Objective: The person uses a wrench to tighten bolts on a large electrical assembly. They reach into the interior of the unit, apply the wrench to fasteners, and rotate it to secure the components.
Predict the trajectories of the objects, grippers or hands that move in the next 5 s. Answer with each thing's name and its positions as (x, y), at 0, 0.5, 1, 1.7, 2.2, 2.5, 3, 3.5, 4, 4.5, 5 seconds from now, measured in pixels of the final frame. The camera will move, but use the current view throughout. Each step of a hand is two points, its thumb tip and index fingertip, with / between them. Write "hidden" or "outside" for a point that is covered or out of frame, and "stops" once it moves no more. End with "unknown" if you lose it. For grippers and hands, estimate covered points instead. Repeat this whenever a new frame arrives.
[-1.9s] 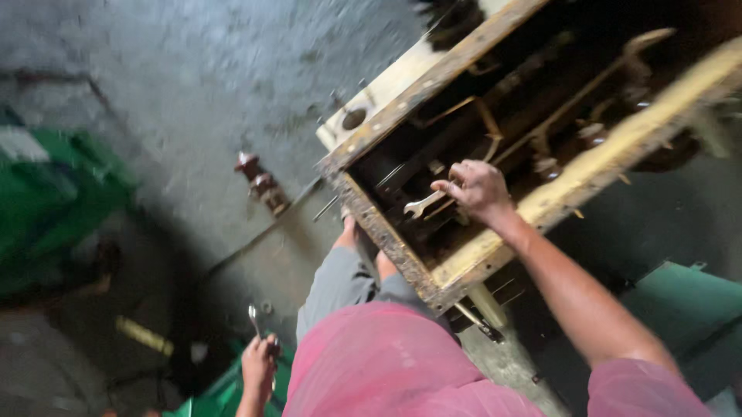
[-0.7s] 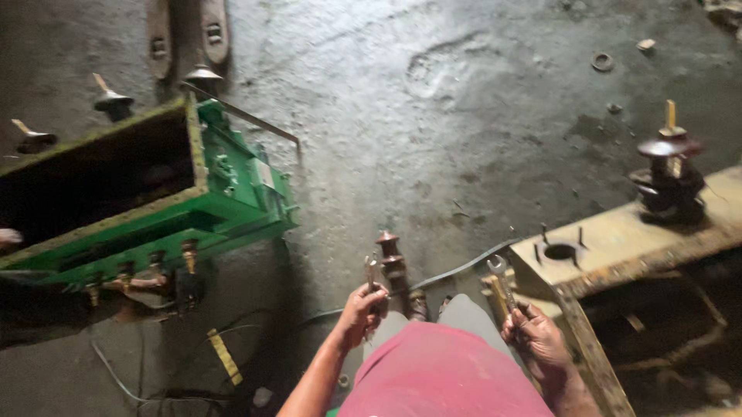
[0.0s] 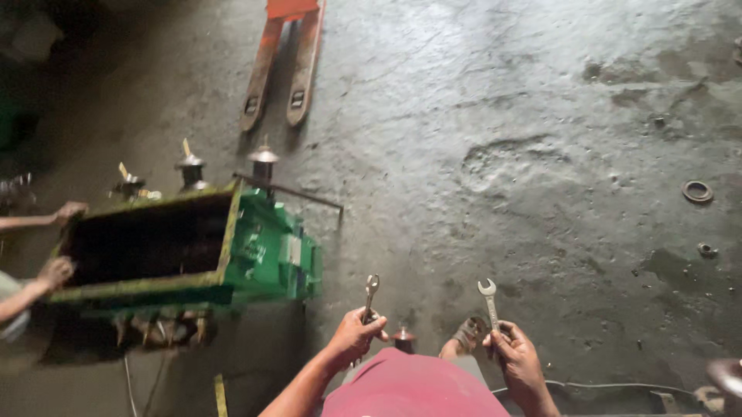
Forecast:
open-end steel wrench: (493, 313) (508, 254) (570, 164) outside outside outside outside outside outside outside outside
steel combination wrench: (369, 303) (509, 239) (586, 156) outside outside outside outside outside outside outside outside
small dark metal fastener: hidden hidden (595, 182) outside outside outside outside outside outside outside outside
left hand: (386, 317)/(380, 322) (514, 255)/(519, 266) (586, 173)/(587, 189) outside outside outside outside outside outside outside outside
right hand: (495, 333)/(489, 326) (518, 279)/(516, 274) (583, 193)/(616, 175) outside outside outside outside outside outside outside outside

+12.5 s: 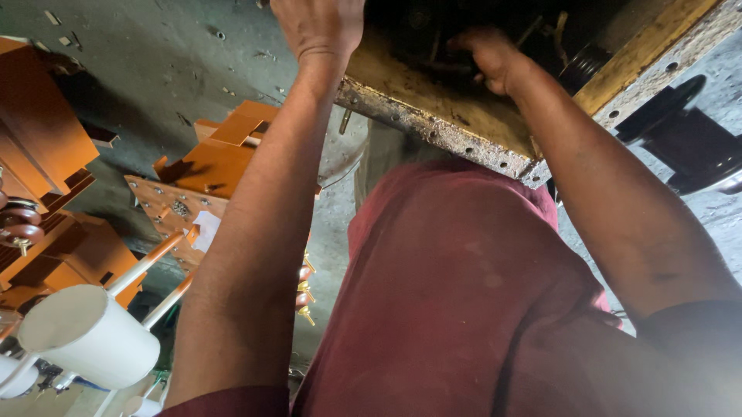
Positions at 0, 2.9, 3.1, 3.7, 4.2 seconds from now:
open-end steel wrench: hidden hidden outside outside (429, 51)
steel combination wrench: hidden hidden outside outside (407, 25)
right hand: (450, 45)/(447, 42) (442, 58)/(447, 47) (429, 54)/(438, 40) (433, 60)/(438, 44) (425, 56)/(425, 44)

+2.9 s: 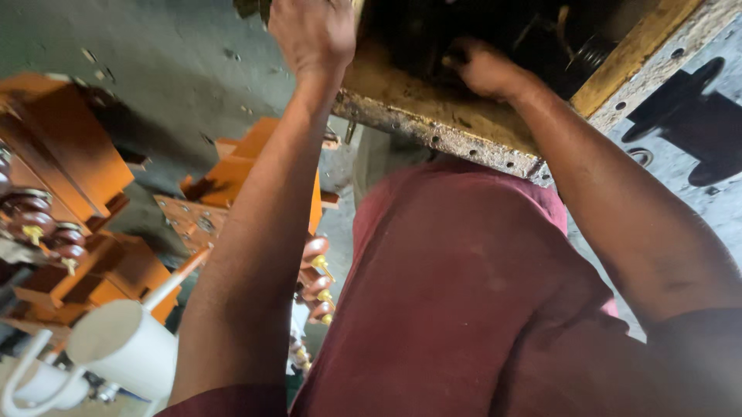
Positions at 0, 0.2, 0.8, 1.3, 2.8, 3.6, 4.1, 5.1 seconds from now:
open-end steel wrench: hidden outside outside (430, 57) (446, 40) (453, 42) (444, 41) (440, 40)
steel combination wrench: hidden outside outside (406, 35) (366, 49) hidden hidden hidden
left hand: outside outside outside (403, 67)/(398, 71) (424, 47)/(420, 48) (418, 62)/(421, 44) (413, 54)/(418, 39) (414, 58)/(415, 52)
right hand: (446, 62)/(451, 50) (433, 59)/(441, 44) (438, 65)/(441, 49) (428, 61)/(428, 50) (442, 78)/(445, 60) (435, 81)/(442, 53) (427, 84)/(437, 55) (431, 82)/(445, 53)

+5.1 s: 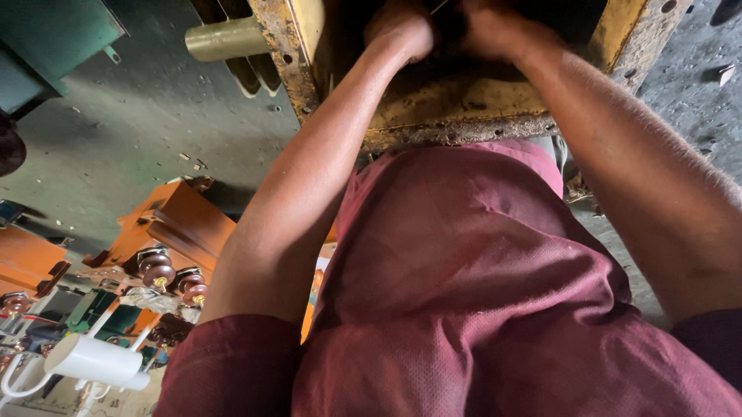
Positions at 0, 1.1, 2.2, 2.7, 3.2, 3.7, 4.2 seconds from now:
open-end steel wrench: (438, 8) (448, 7) (454, 14) (458, 20) (461, 16) (462, 12) (462, 7)
left hand: (417, 41)/(418, 34) (420, 43)/(417, 25) (439, 43)/(425, 39) (440, 53)/(426, 49) (435, 46)/(430, 42) (436, 42)/(431, 37) (434, 42)/(432, 36)
right hand: (449, 53)/(453, 15) (441, 62)/(451, 19) (485, 50)/(462, 25) (496, 57)/(476, 37) (493, 56)/(479, 32) (484, 65)/(479, 41) (464, 58)/(469, 26)

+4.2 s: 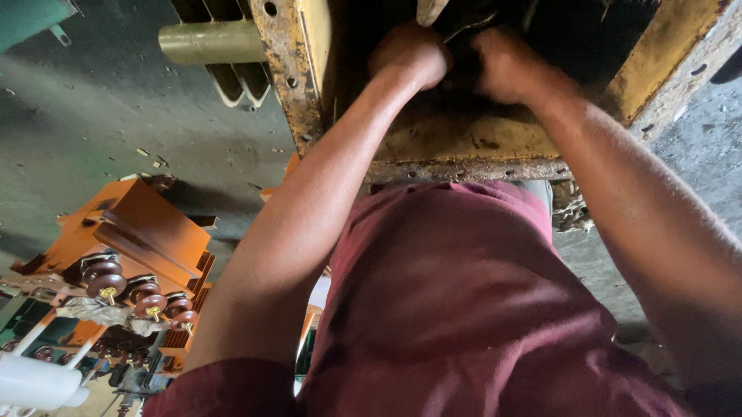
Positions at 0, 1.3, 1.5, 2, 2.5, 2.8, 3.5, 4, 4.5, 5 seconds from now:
right hand: (458, 80)/(465, 49) (480, 75)/(471, 31) (485, 74)/(474, 46) (463, 73)/(468, 43) (468, 77)/(465, 49) (479, 72)/(465, 37) (466, 78)/(460, 38) (464, 78)/(458, 43) (459, 82)/(465, 32) (469, 92)/(468, 40)

